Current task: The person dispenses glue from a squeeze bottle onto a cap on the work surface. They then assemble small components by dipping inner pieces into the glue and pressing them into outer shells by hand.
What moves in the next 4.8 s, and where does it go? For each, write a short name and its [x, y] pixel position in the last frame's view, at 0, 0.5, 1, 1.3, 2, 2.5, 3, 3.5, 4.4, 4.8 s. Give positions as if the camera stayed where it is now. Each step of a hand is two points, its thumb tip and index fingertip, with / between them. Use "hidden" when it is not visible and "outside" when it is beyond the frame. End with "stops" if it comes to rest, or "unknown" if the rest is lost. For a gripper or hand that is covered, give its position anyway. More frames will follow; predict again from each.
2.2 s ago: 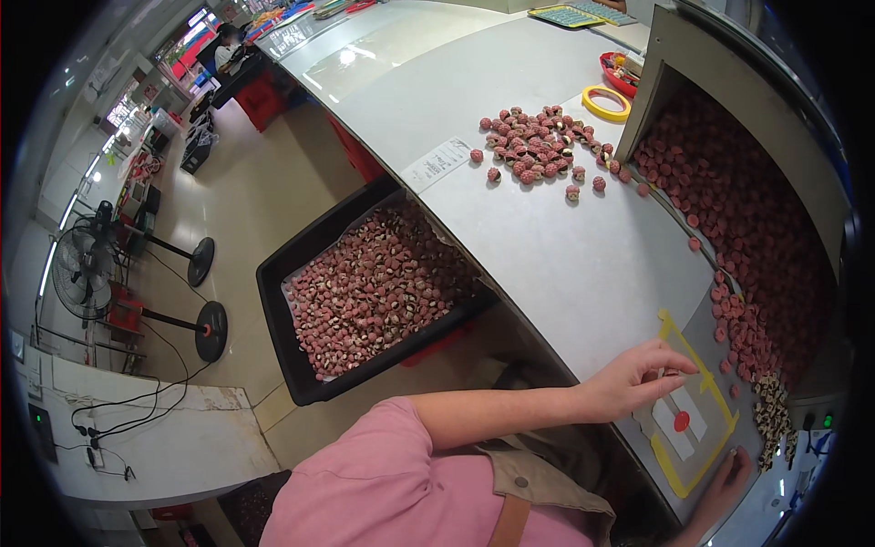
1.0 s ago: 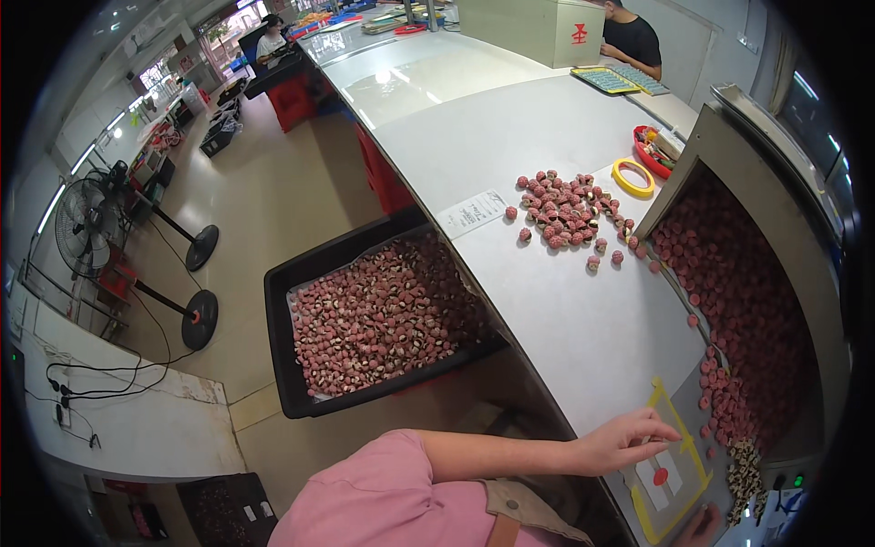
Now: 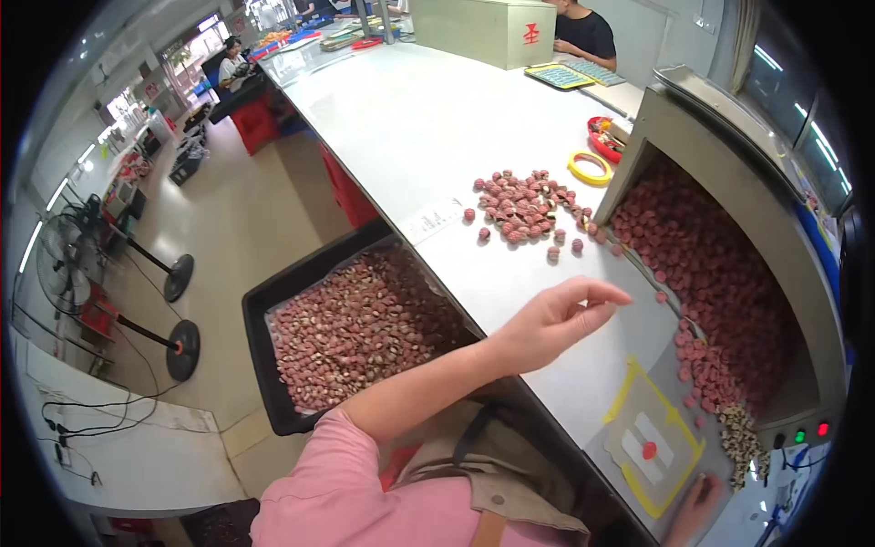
cream and brown inner piece: [703, 477] [714, 475] [696, 399] [682, 473] [630, 483] [575, 451] [577, 456] [567, 462] [556, 467] [557, 466]
pink bumpy outer shell: hidden [629, 407] [626, 384] hidden hidden hidden hidden hidden hidden hidden
left hand: [608, 314]/[625, 300] [629, 393]/[646, 390] [622, 365]/[640, 361] [598, 408]/[613, 412] [627, 394]/[632, 402] [652, 365]/[665, 374] [667, 360]/[678, 369] [662, 364]/[675, 372] [642, 368]/[658, 377] [644, 368]/[661, 375]
right hand: [701, 481]/[707, 475] [716, 488]/[726, 458] [702, 410]/[705, 382] [692, 480]/[690, 457] [629, 484]/[629, 469] [575, 458]/[593, 425] [581, 466]/[602, 431] [571, 473]/[617, 421] [562, 468]/[599, 422] [560, 466]/[598, 420]

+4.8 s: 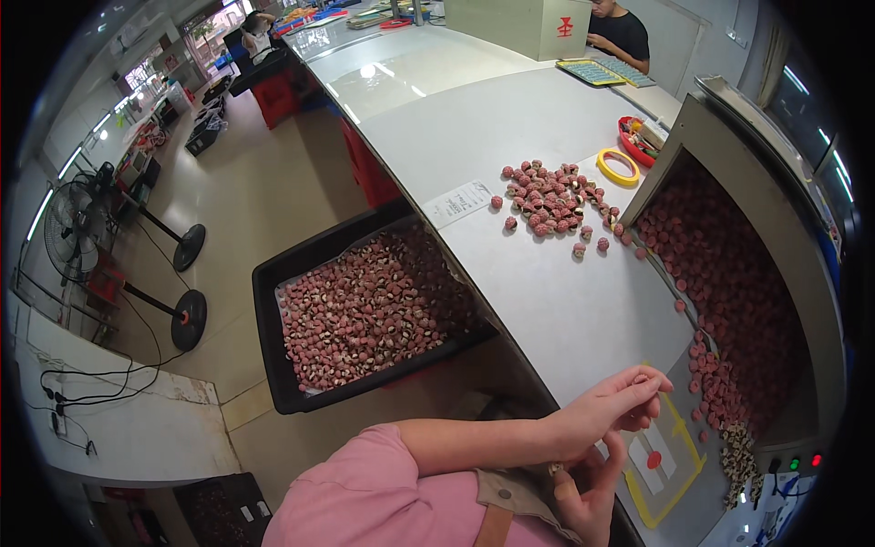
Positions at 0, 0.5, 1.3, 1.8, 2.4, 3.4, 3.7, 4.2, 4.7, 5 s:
cream and brown inner piece: [555, 469] [553, 468] [550, 468] [548, 471] [544, 472] [540, 473] stops
left hand: [652, 379]/[667, 387] [644, 374]/[659, 383] [634, 375]/[647, 383] [632, 378]/[644, 384] [626, 379]/[638, 386] [627, 380]/[639, 388] [631, 373]/[646, 379] [638, 390]/[653, 384] stops
right hand: [558, 470]/[600, 427] [558, 474]/[603, 421] [556, 477]/[597, 419] [554, 477]/[594, 419] [552, 478]/[587, 422] [544, 480]/[582, 425] [542, 481]/[574, 426] [541, 482]/[580, 425] [538, 484]/[566, 430] [539, 486]/[567, 432]

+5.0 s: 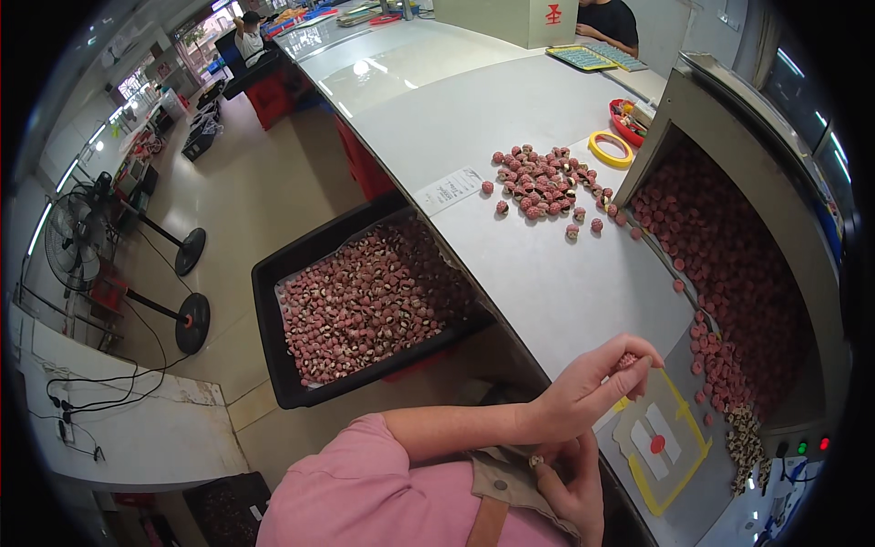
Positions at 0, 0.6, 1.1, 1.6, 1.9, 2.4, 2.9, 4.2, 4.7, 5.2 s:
cream and brown inner piece: [536, 461] [541, 459] [533, 455] [698, 512] [713, 506] [684, 537] outside hidden hidden hidden
left hand: [639, 369]/[656, 364] [644, 376]/[661, 371] [613, 325]/[624, 325] [615, 328]/[624, 329] [621, 324]/[626, 323] [614, 353]/[621, 348] [606, 384]/[615, 369] [565, 303]/[577, 297] [601, 352]/[603, 350] [603, 350]/[609, 345]
right hand: [540, 473]/[567, 417] [545, 470]/[573, 416] [532, 468]/[551, 416] [695, 516]/[707, 509] [708, 510]/[715, 506] [674, 544]/[702, 531] outside/[705, 538] [716, 478]/[739, 470] [718, 493]/[739, 487] [719, 490]/[739, 482]

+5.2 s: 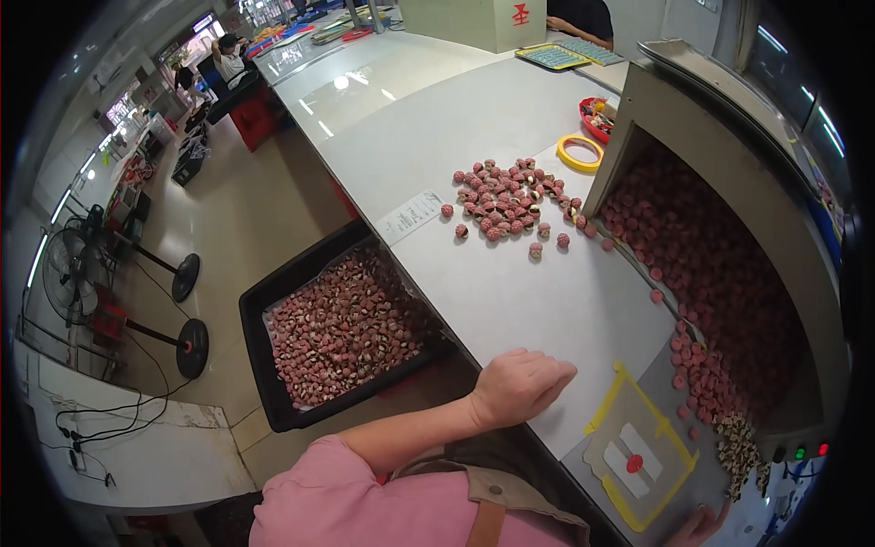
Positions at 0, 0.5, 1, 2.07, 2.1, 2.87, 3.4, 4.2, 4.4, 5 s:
pink bumpy outer shell: hidden hidden outside hidden hidden [455, 343] hidden hidden hidden hidden
left hand: [564, 377]/[569, 373] [591, 401]/[601, 407] outside [569, 393]/[587, 397] [548, 371]/[572, 369] [450, 333]/[502, 302] [511, 352]/[561, 327] [545, 370]/[569, 381] [552, 374]/[576, 391] [577, 382]/[596, 408]

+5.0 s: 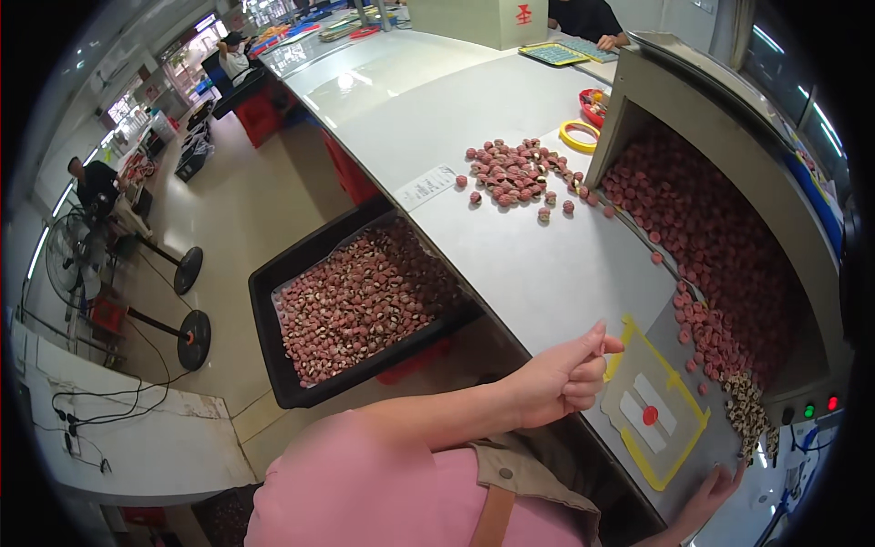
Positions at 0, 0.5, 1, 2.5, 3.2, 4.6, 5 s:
cream and brown inner piece: hidden [710, 457] hidden [650, 420] [656, 408] [638, 416] hidden
pink bumpy outer shell: hidden hidden hidden [641, 383] [653, 404] [638, 413] hidden
left hand: [597, 322]/[616, 352] [625, 322]/[644, 334] [611, 317]/[626, 314] [635, 375]/[644, 369] [648, 399]/[655, 401] [635, 419]/[652, 385] [567, 221]/[572, 210]
right hand: [720, 472]/[742, 460] [711, 465]/[717, 455] [709, 460]/[715, 453] [650, 432]/[659, 418] [656, 417]/[666, 405] [634, 426]/[648, 411] [728, 444]/[738, 428]

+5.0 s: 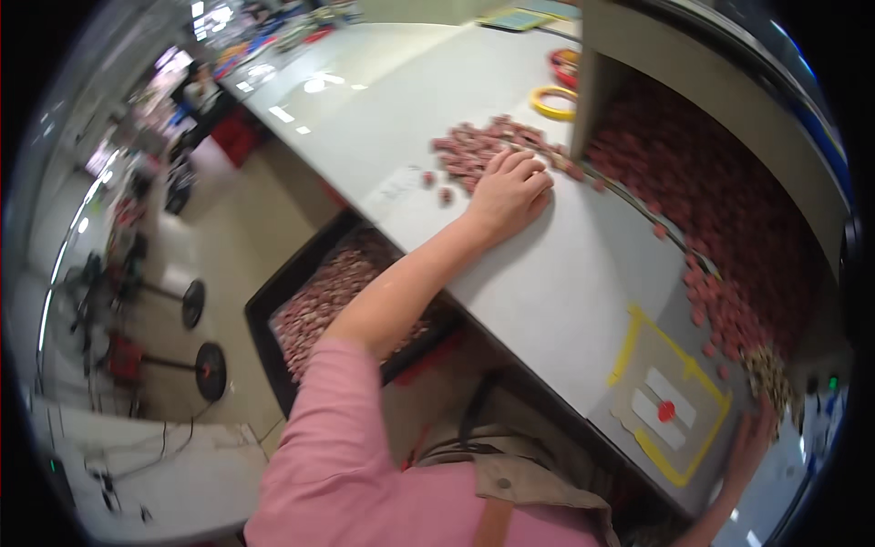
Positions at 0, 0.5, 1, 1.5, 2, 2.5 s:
left hand: [544, 196]/[547, 183] [643, 236]/[653, 219] [663, 233]/[658, 229] [663, 222]/[652, 219] stops

